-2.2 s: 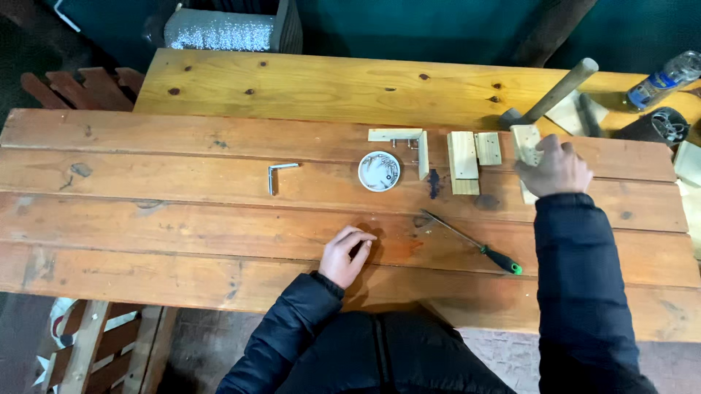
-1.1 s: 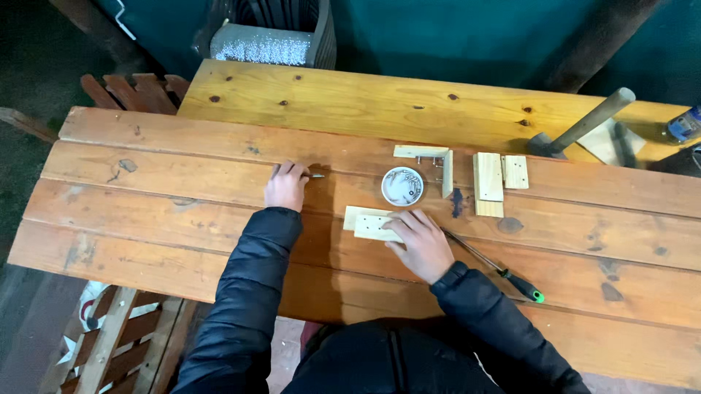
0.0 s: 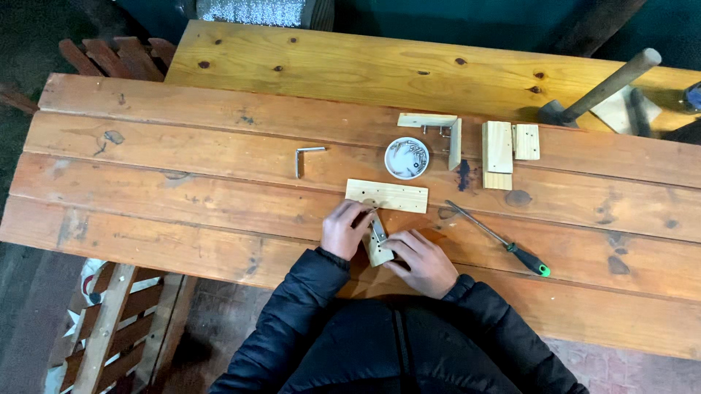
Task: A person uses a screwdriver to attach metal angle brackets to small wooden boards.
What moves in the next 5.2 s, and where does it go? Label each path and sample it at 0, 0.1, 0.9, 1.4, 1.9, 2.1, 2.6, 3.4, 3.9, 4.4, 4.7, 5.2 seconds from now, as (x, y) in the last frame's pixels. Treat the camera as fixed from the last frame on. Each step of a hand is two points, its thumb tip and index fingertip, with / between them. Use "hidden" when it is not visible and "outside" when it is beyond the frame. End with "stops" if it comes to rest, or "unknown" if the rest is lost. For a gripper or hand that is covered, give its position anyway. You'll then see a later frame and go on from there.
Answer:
screwdriver with black and green handle: (507, 245) (507, 245) (507, 245) (507, 245) (507, 245) (507, 245) (507, 245) (507, 245) (507, 245) (507, 245) (504, 244) (535, 221)
left hand: (373, 212)/(371, 209) (375, 210)/(372, 208) (372, 216)/(362, 208) (377, 226)/(374, 213) (374, 231)/(372, 219) (374, 232)/(371, 220) (378, 229)/(373, 214) (373, 227)/(366, 217) (372, 219)/(366, 219) (371, 221)/(368, 217) (372, 221)/(369, 221) (373, 222)/(370, 223)
right hand: (385, 261)/(383, 248) (386, 261)/(383, 245) (384, 260)/(381, 242) (384, 260)/(382, 243) (403, 169)/(404, 171) (398, 170)/(402, 173) (389, 210)/(386, 204) (381, 227)/(376, 225) (382, 236)/(375, 223) (421, 226)/(415, 216) (511, 260)/(521, 244) (525, 219)/(578, 193)

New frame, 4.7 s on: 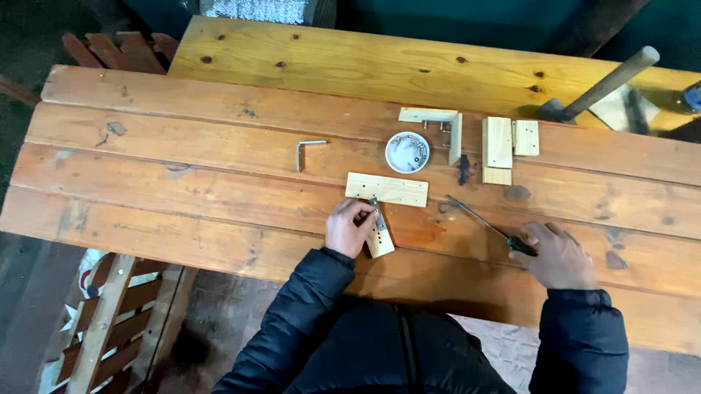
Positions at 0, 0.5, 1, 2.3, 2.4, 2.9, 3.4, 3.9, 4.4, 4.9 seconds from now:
screwdriver with black and green handle: (506, 238) (539, 209) (416, 194) (392, 188) (386, 188) (380, 191) (374, 190) (368, 188) (375, 194) (385, 184)
right hand: (513, 254)/(523, 238) (529, 209)/(583, 182) (427, 196)/(445, 171) (397, 196)/(411, 177) (390, 195)/(403, 178) (384, 201)/(384, 177) (380, 202)/(368, 186) (375, 214)/(358, 202) (377, 204)/(377, 188) (387, 193)/(392, 173)

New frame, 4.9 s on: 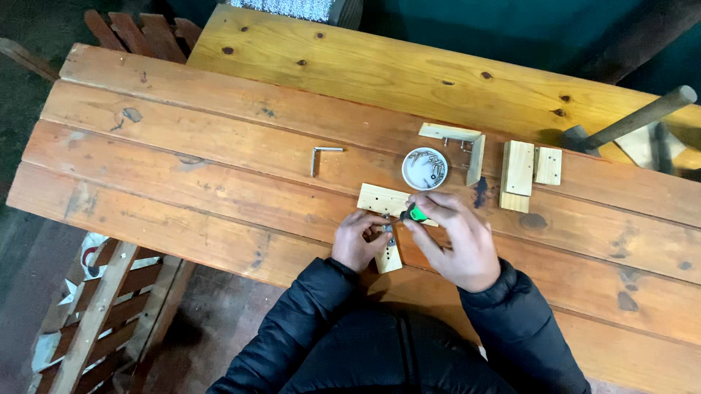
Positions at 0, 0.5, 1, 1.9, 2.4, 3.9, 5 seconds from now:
screwdriver with black and green handle: (409, 214) (406, 215) (397, 220) hidden hidden (391, 221) (385, 212)
small metal screw: (388, 227) (386, 226) hidden hidden hidden (377, 212) (373, 209)
right hand: (406, 217)/(414, 199) (409, 220)/(401, 204) (393, 223)/(399, 215) (400, 224)/(400, 234) (391, 221)/(402, 239) (410, 236)/(411, 256) (409, 217)/(413, 243)

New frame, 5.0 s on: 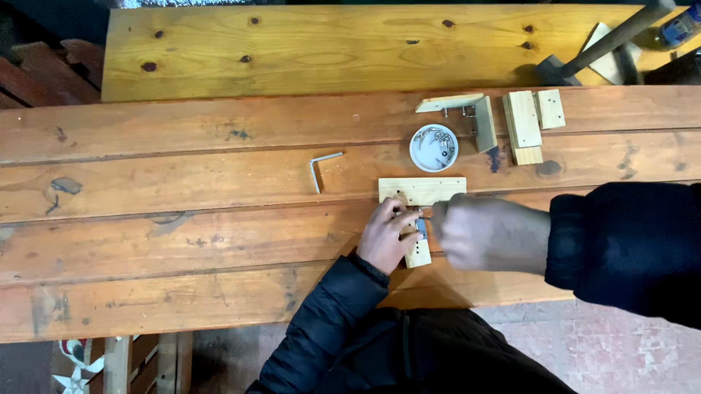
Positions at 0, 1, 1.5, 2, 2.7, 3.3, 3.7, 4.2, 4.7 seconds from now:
screwdriver with black and green handle: (435, 217) (436, 227) (459, 225) (462, 230) (467, 222) (474, 217) (478, 213) (504, 232) (469, 223)
right hand: (465, 216)/(479, 243) (469, 221)/(483, 240) (470, 208)/(480, 218) (468, 214)/(475, 231) (462, 227)/(478, 247) (459, 236)/(467, 251) (469, 234)/(479, 235) (470, 230)/(478, 242) (458, 213)/(466, 240)

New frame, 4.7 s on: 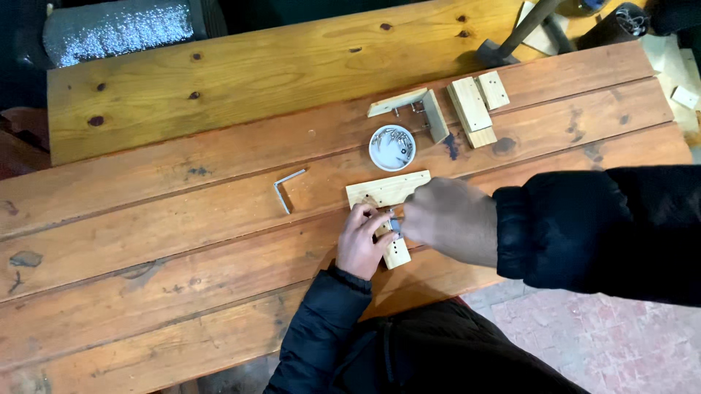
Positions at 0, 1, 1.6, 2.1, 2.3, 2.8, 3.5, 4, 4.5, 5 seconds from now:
short wooden board with holes: (394, 245) (389, 243) (377, 255) (376, 254) (376, 251) (386, 239) (389, 238) (381, 226) stops
metal angle bracket: (395, 227) (390, 225) (376, 233) (372, 231) (373, 228) (387, 220) (386, 214) (383, 207) stops
screwdriver with black and green handle: (404, 217) (570, 221) (528, 193) stops
left hand: (396, 234)/(392, 215) (382, 217)/(386, 214) (373, 230)/(369, 224) (367, 232)/(368, 223) (369, 232)/(368, 221) (379, 219)/(384, 205) (382, 221)/(383, 205) (397, 251)/(383, 229) (388, 223)/(385, 220) (388, 224)/(388, 219)
right hand: (419, 205)/(432, 230) (528, 218)/(529, 206) (475, 173)/(479, 171) (397, 134)/(402, 139) (389, 143)/(395, 144) (397, 215)/(393, 211) (392, 227)/(392, 223) (389, 217)/(389, 212) (393, 219)/(392, 217) (448, 196)/(452, 188)

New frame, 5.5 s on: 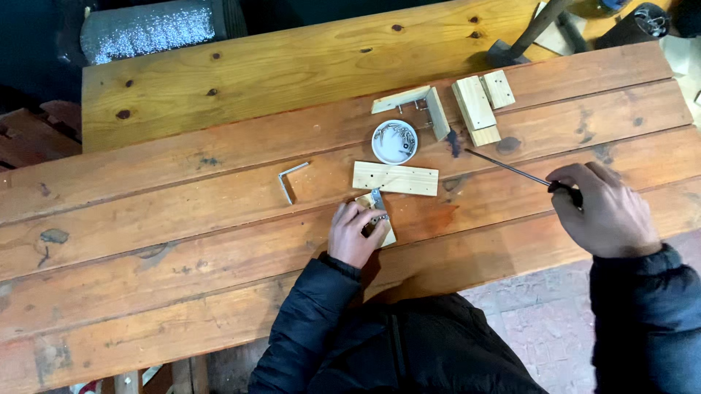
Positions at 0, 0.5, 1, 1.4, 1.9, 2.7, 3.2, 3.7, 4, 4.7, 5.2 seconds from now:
screwdriver with black and green handle: (547, 184) (430, 225) (400, 219) (376, 223) (365, 213) (353, 219) (353, 206) (339, 221) (337, 218) (346, 218) (359, 218)
right hand: (560, 197)/(552, 179) (462, 219)/(457, 221) (454, 212)/(455, 223) (425, 223)/(425, 233) (416, 229)/(425, 240) (416, 232)/(423, 237) (414, 203)/(425, 215) (410, 212)/(411, 223) (412, 231)/(424, 237) (408, 223)/(414, 229) (420, 243)/(430, 253)

